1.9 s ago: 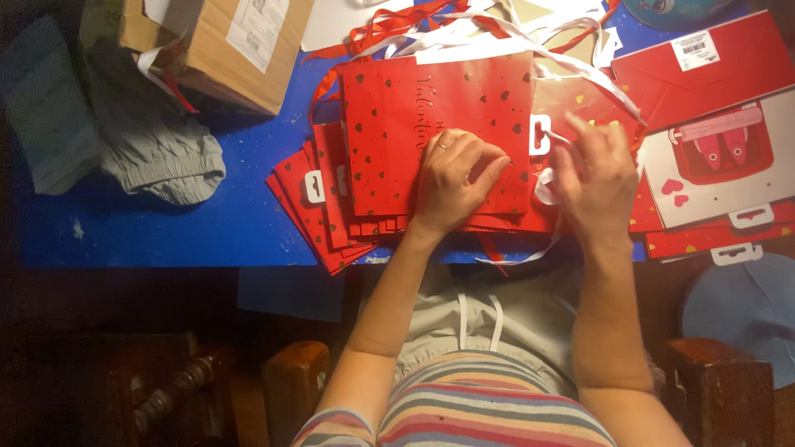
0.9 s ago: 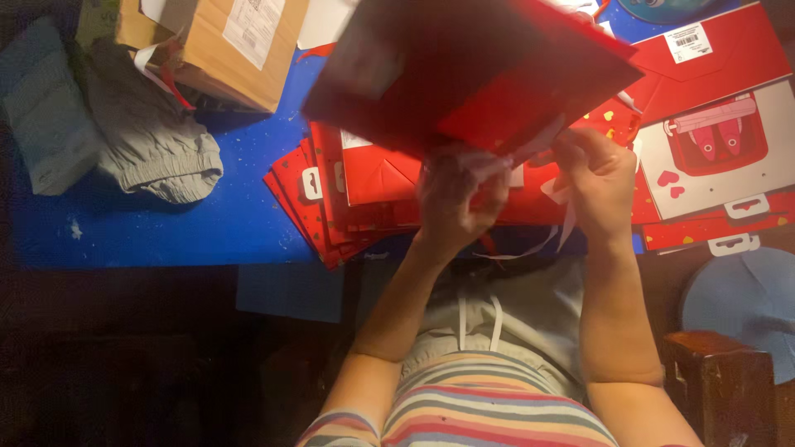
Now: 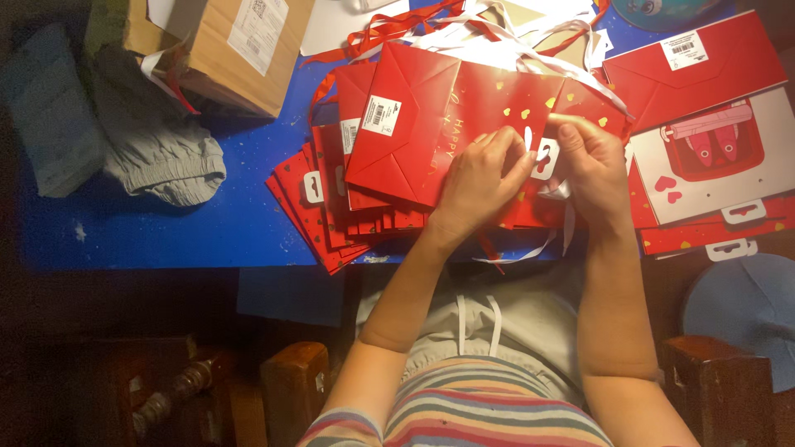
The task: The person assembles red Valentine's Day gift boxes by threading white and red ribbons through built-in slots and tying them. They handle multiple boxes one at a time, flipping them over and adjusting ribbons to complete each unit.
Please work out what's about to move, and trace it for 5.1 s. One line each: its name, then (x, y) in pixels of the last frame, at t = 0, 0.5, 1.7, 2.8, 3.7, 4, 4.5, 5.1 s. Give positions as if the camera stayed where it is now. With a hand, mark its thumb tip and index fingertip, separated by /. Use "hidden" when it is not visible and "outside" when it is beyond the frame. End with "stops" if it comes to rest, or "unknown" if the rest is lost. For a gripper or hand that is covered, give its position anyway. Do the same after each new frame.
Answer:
red gift bag with gold hearts: (450, 134) (512, 36) (591, 1) outside outside outside outside outside
white ribbon handle: (527, 139) (586, 23) outside outside outside outside outside outside
left hand: (531, 153)/(514, 153) (586, 45)/(570, 46) outside outside outside outside outside outside
right hand: (564, 126)/(542, 119) (578, 51)/(578, 28) outside outside outside outside outside outside

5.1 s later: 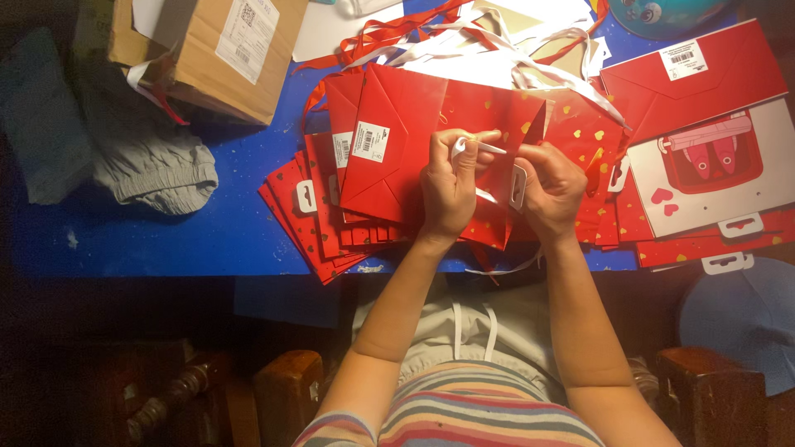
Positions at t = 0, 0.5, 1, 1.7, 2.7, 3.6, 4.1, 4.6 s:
white ribbon handle: (463, 148) (494, 161) (467, 172) (488, 177) stops
left hand: (470, 141)/(472, 139) (523, 164)/(501, 121) (497, 155)/(495, 148) (515, 161)/(505, 153) (518, 160)/(510, 156) (515, 163)/(513, 152) (510, 160)/(505, 151) (517, 163)/(515, 147)
right hand: (517, 158)/(516, 153) (534, 162)/(533, 156) (525, 162)/(527, 154) (524, 164)/(525, 155) (528, 157)/(531, 148) (529, 160)/(534, 156) stops

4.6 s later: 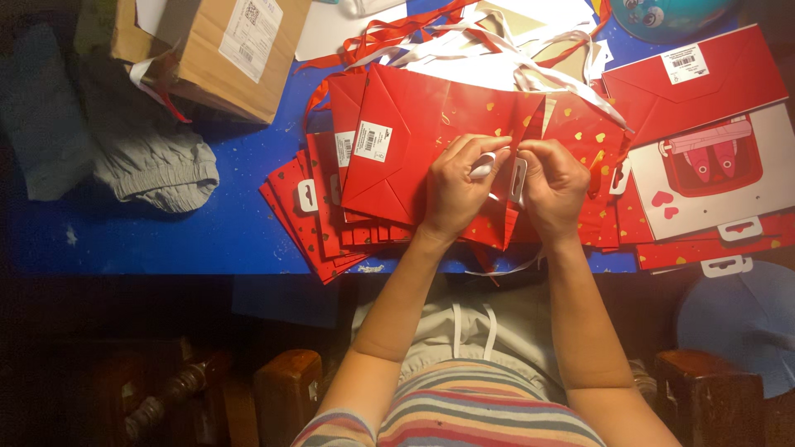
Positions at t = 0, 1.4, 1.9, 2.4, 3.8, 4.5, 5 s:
red gift bag with gold hearts: (443, 156) (452, 194) (453, 156) (435, 153) (426, 166) stops
white ribbon handle: (482, 165) (463, 171) (476, 138) (462, 134) (452, 149) (442, 151) (443, 156)
left hand: (508, 154)/(506, 138) (516, 250)/(508, 233) (526, 174)/(516, 171) (504, 175)/(498, 172) (492, 191)/(494, 182) stops
right hand: (521, 150)/(523, 148) (533, 195)/(546, 164) (541, 177)/(542, 161) (520, 171)/(518, 163) (531, 164)/(535, 161) (525, 166)/(530, 151) (527, 177)/(533, 173)

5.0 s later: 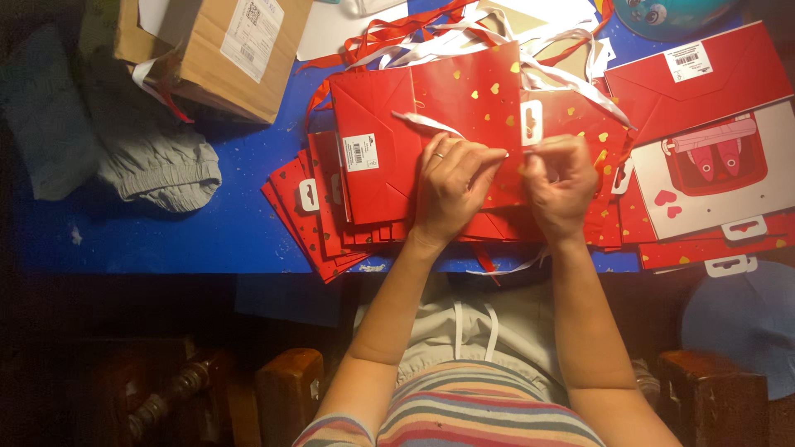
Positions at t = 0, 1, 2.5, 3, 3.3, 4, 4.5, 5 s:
red gift bag with gold hearts: (430, 139) (406, 144) (389, 149) (386, 151) (387, 150) stops
white ribbon handle: hidden (515, 166) (545, 145) (544, 87) hidden hidden hidden hidden
white ribbon handle: (447, 129) (421, 131) (397, 155) (391, 151) (394, 155) (399, 155) stops
left hand: (499, 163)/(499, 153) (485, 169)/(474, 159) (460, 176)/(457, 168) (426, 164)/(425, 163) (422, 169)/(420, 167) (448, 166)/(444, 162) (459, 169)/(451, 163) (462, 172)/(463, 159)
right hand: (532, 151)/(539, 147) (526, 147)/(520, 135) (573, 65)/(584, 75) (550, 85)/(554, 80) unknown

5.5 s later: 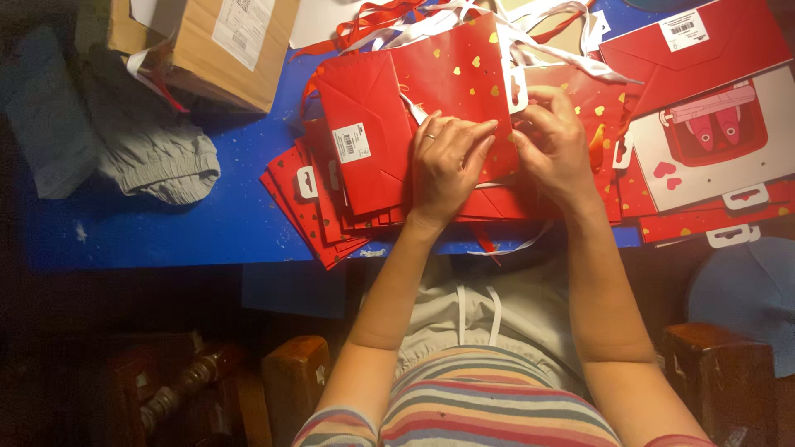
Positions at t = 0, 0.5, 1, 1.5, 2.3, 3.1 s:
white ribbon handle: (427, 120) (425, 116) (524, 126) (535, 132) (537, 139) (533, 142)

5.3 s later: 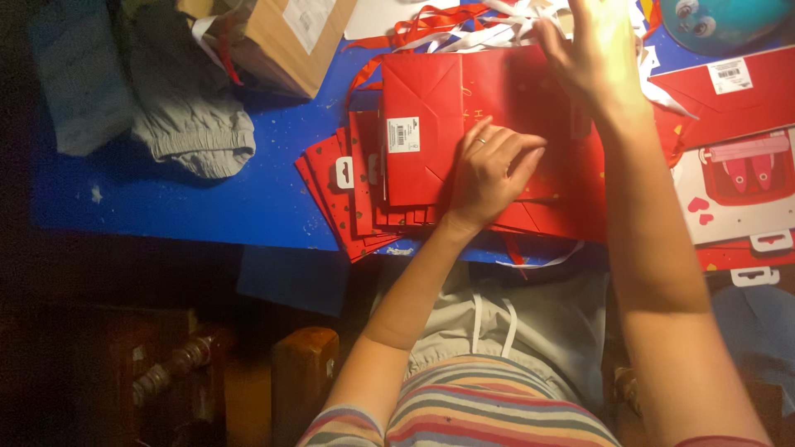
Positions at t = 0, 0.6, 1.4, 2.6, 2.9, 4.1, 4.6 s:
red gift bag with gold hearts: (478, 127) (530, 133) (720, 188) outside stops
white and red gift bag with pink picture: hidden hidden (477, 144) (520, 154) (500, 155) (508, 165) (503, 165)
white ribbon handle of picture bag: hidden hidden hidden (593, 163) (559, 157) (580, 166) (555, 173)
left hand: (539, 151)/(538, 144) (546, 156)/(546, 135) (558, 195)/(557, 148) (572, 185)/(576, 152) (552, 144)/(545, 135) (578, 173)/(567, 170) (551, 176)/(538, 177)
right hand: (554, 34)/(565, 3) (576, 141)/(596, 122) (707, 230)/(738, 224) (592, 189)/(610, 164) (576, 171)/(577, 148) (571, 158)/(573, 151) (569, 172)/(565, 161)

